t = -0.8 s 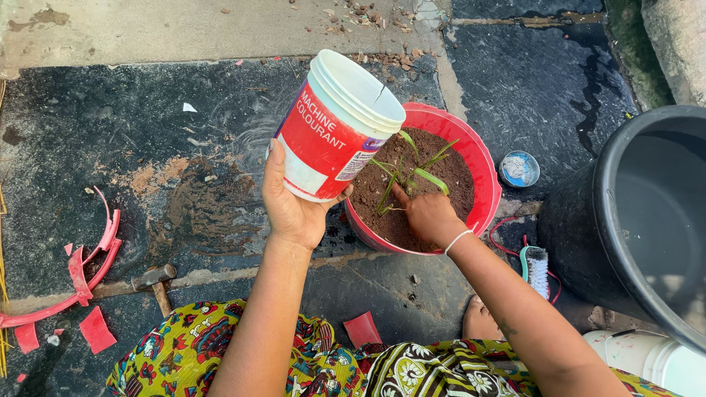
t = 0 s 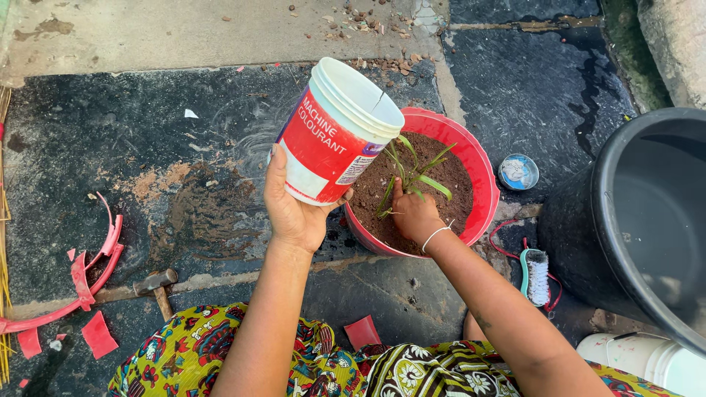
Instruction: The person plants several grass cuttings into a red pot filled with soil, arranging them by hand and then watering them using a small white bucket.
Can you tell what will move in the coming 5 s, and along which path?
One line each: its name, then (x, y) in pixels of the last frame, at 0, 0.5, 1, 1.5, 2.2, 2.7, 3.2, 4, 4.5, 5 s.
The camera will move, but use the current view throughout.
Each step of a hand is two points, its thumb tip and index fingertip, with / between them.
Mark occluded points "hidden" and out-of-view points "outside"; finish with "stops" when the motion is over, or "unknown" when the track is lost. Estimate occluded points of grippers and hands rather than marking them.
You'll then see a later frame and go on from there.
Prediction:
right hand: (403, 209)/(399, 176) (416, 219)/(404, 206) (407, 201)/(407, 181) (416, 186)/(414, 183) (419, 189)/(409, 163) (417, 192)/(407, 158) (415, 190)/(403, 162) (424, 214)/(408, 195) (394, 210)/(378, 191) (388, 199)/(379, 183)

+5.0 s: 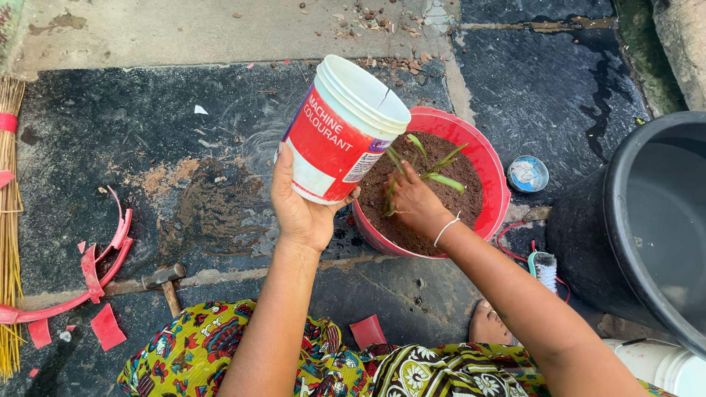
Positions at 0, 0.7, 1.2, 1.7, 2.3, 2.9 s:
right hand: (396, 199)/(386, 183) (398, 172)/(397, 167) (422, 173)/(395, 159) (431, 223)/(417, 216) (412, 219)/(398, 194) (404, 204)/(402, 182)

